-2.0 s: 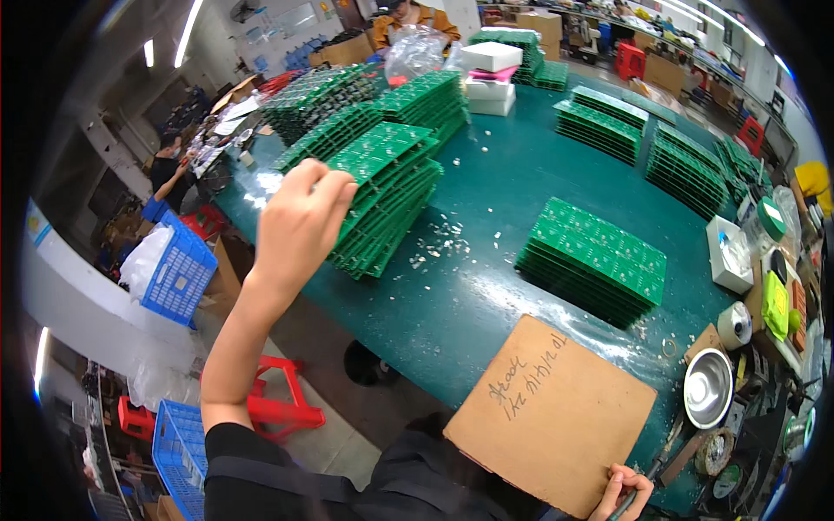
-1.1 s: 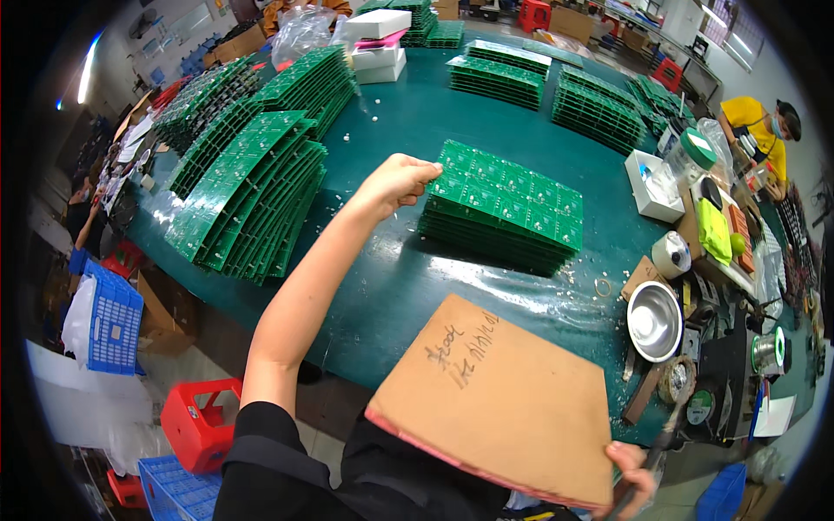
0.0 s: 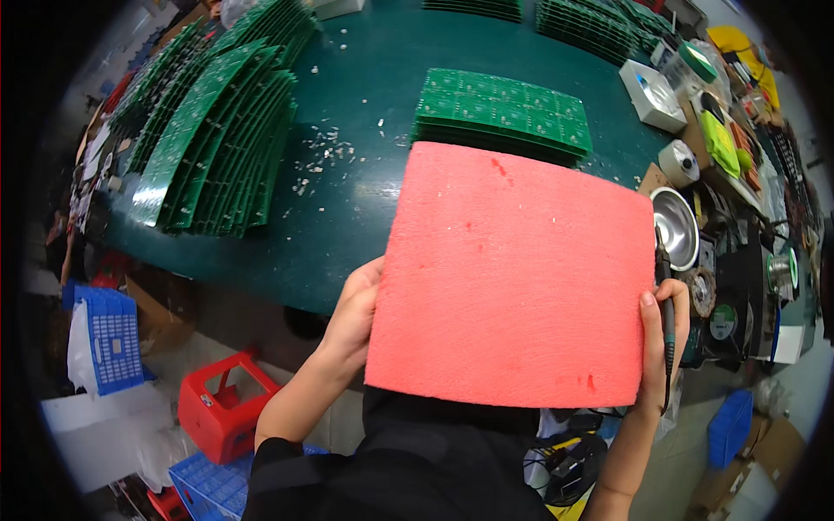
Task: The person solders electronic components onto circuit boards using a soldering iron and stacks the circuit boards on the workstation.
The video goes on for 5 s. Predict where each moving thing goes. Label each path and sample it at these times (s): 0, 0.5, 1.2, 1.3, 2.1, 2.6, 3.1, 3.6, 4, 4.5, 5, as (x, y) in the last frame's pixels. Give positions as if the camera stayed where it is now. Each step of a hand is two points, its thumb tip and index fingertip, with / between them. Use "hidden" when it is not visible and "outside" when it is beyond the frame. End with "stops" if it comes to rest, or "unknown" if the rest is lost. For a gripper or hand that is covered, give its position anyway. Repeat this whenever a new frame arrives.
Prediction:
cardboard pad with pink foam backing: (515, 274) (514, 272) (524, 294) stops
soldering iron: (665, 293) (677, 298) (642, 289) (635, 295) (511, 321) (500, 312) (541, 321) (532, 320) (547, 322) (579, 324) (571, 323)
left hand: (410, 280)/(427, 253) (370, 238)/(408, 233) (421, 279)/(450, 281) (421, 287)/(448, 288) (438, 244)/(456, 234) (439, 254)/(437, 247) (450, 258)/(450, 244) (476, 266)/(483, 255) (473, 263)/(480, 252) (481, 259)/(486, 249) (513, 270)/(519, 259)
right hand: (648, 293)/(658, 298) (650, 297)/(672, 299) (616, 332)/(626, 322) (614, 336)/(625, 328) (520, 349)/(524, 322) (507, 341)/(510, 313) (544, 357)/(550, 328) (544, 347)/(546, 324) (558, 353)/(560, 326) (589, 356)/(589, 333) (581, 347)/(581, 326)

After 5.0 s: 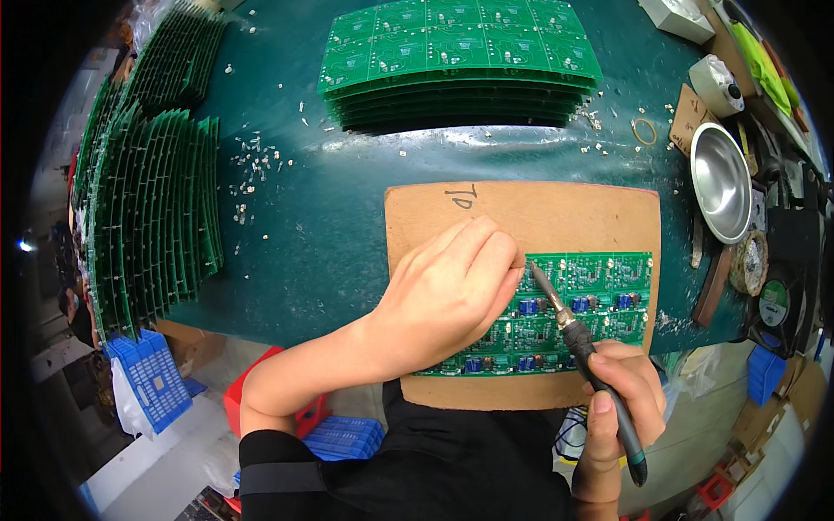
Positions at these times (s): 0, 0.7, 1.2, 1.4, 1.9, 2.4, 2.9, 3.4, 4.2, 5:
soldering iron: (584, 353) (631, 350) (678, 351) (669, 347) (741, 327) (646, 351) (635, 371) (480, 413) (526, 412) (576, 409)
left hand: (504, 273)/(508, 263) (550, 271)/(557, 258) (558, 275)/(571, 261) (594, 273)/(604, 260) (595, 271)/(605, 261) (556, 263)/(561, 251) (473, 285)/(476, 275) (399, 331)/(399, 332) (447, 333)/(447, 329) (494, 329)/(499, 324)
right hand: (594, 390)/(597, 356) (643, 389)/(642, 353) (689, 397)/(688, 356) (683, 386)/(680, 353) (730, 364)/(740, 335) (655, 386)/(656, 361) (639, 413)/(651, 388) (487, 441)/(488, 424) (533, 443)/(540, 424) (581, 440)/(590, 420)

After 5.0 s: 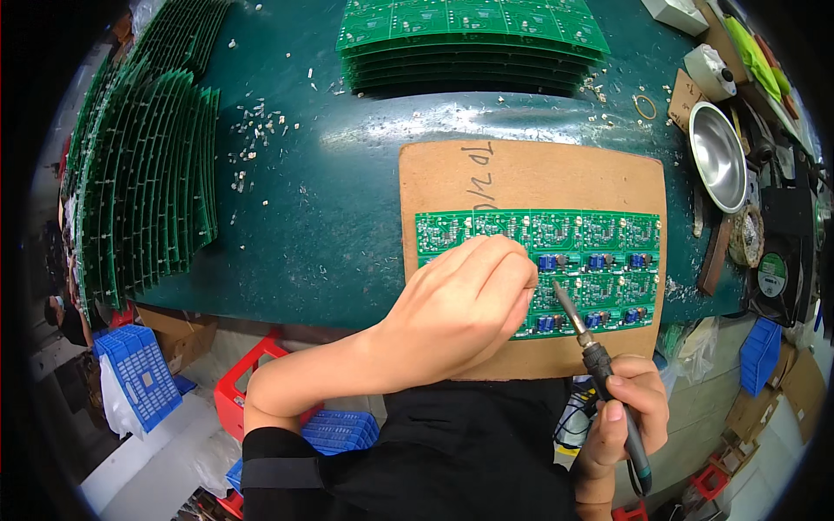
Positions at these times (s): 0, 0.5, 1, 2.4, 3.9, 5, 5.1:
soldering iron: (601, 370) (636, 372) (637, 363) (735, 308) (730, 355) (746, 360) (752, 357)
green circuit board panel: (538, 275) (538, 275) (538, 275) (538, 275) (565, 349) (585, 313) (566, 296)
left hand: (512, 290)/(520, 281) (522, 286)/(535, 276) (560, 285)/(571, 279) (605, 282)/(620, 272) (457, 376)/(441, 355) (426, 409)/(447, 377) (394, 411)/(420, 388)
right hand: (609, 403)/(616, 381) (639, 410)/(646, 387) (644, 390)/(648, 370) (739, 304)/(748, 287) (659, 378)/(723, 347) (716, 368)/(751, 332) (732, 361)/(759, 327)

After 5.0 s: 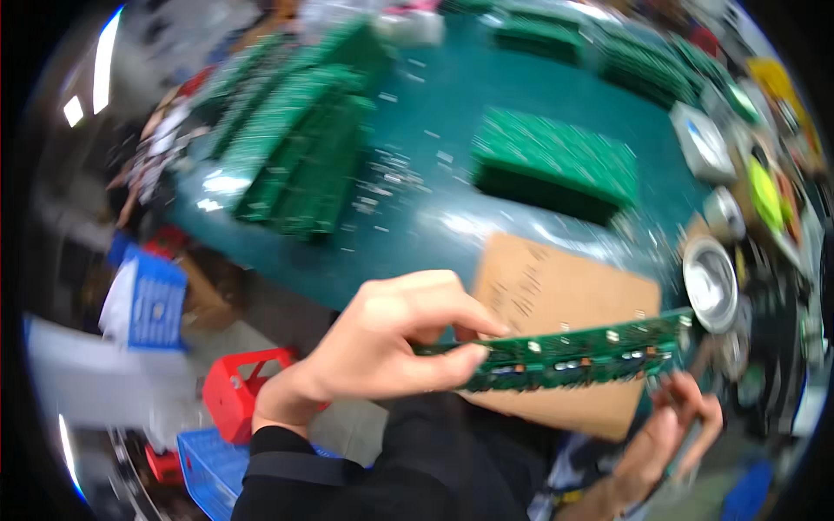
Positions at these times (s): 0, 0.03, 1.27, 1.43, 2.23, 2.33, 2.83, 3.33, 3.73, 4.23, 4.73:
soldering iron: (688, 417) (696, 417) (661, 407) (658, 407) (720, 370) (730, 376) hidden hidden hidden hidden hidden
green circuit board panel: (560, 356) (544, 334) (252, 138) (252, 140) (248, 121) (269, 126) (231, 144) (228, 154) (232, 153) (230, 140) (229, 120)
stack of green circuit boards: (300, 156) (300, 156) (300, 156) (300, 156) (300, 156) (300, 156) (300, 156) (300, 156) (300, 156) (277, 163) (270, 154)
left hand: (459, 357)/(480, 333) (448, 342)/(474, 314) (265, 162)/(259, 154) (264, 168)/(257, 151) (220, 167)/(214, 145) (251, 166)/(245, 138) (203, 161)/(208, 153) (203, 200)/(202, 190) (217, 198)/(217, 199) (213, 179)/(216, 179) (209, 154)/(211, 158)
right hand: (659, 419)/(693, 396) (675, 417)/(703, 394) (642, 398)/(653, 390) (639, 397)/(651, 389) (725, 409)/(722, 370) (732, 403)/(732, 367) (729, 389)/(737, 369) (725, 387)/(731, 376) (353, 182)/(371, 194) (313, 152)/(309, 170) (294, 136)/(326, 144)

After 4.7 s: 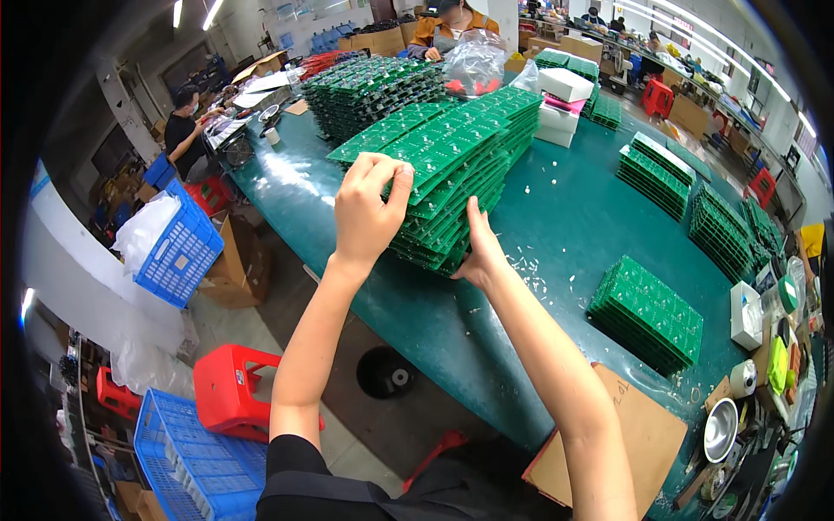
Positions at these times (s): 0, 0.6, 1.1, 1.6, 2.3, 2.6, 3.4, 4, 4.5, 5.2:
cardboard pad with pink foam backing: (612, 445) (612, 445) (610, 448) (593, 452) (650, 401) (624, 412) (617, 468) (613, 446) stops
soldering iron: hidden hidden hidden hidden hidden hidden hidden hidden (722, 494) (618, 459)
green circuit board panel: (653, 306) (653, 306) (653, 306) (658, 309) (619, 312) (629, 342) (645, 422) (615, 449) stops
left hand: (409, 169)/(404, 172) (268, 158)/(296, 151) (593, 274)/(593, 279) (616, 275)/(602, 278) (605, 314)/(602, 316) (582, 380)/(582, 371) (569, 394)/(596, 383) (553, 414)/(572, 418) (578, 367)/(578, 363) (576, 394)/(581, 386)
right hand: (472, 194)/(479, 209) (511, 219)/(519, 228) (619, 515)/(648, 476) outside/(635, 501) (727, 456)/(722, 441) (700, 445)/(692, 433) (693, 473)/(701, 447) (657, 489)/(659, 470) outside/(718, 512) (615, 485)/(633, 473)

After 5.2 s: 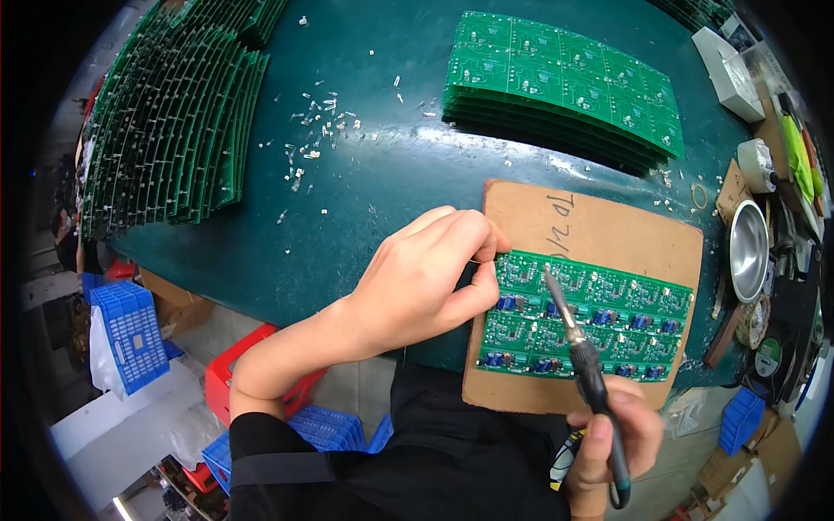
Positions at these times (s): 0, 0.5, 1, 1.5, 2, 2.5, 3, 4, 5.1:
soldering iron: (588, 369) (562, 355) (613, 369) (605, 365) (637, 366) (675, 373) (667, 366) (692, 369) (697, 381)
left hand: (478, 265)/(474, 256) (482, 263)/(484, 257) (533, 277)/(540, 270) (532, 272)/(545, 265) (573, 277)/(587, 268) (606, 287)/(624, 276) (616, 287)/(629, 279) (650, 289)/(664, 286) (657, 294)/(664, 284)
right hand: (589, 416)/(619, 393) (565, 394)/(579, 374) (621, 406)/(631, 391) (608, 406)/(621, 387) (648, 406)/(652, 386) (686, 409)/(688, 395) (677, 398)/(680, 384) (701, 400)/(701, 387) (702, 399)/(709, 380)

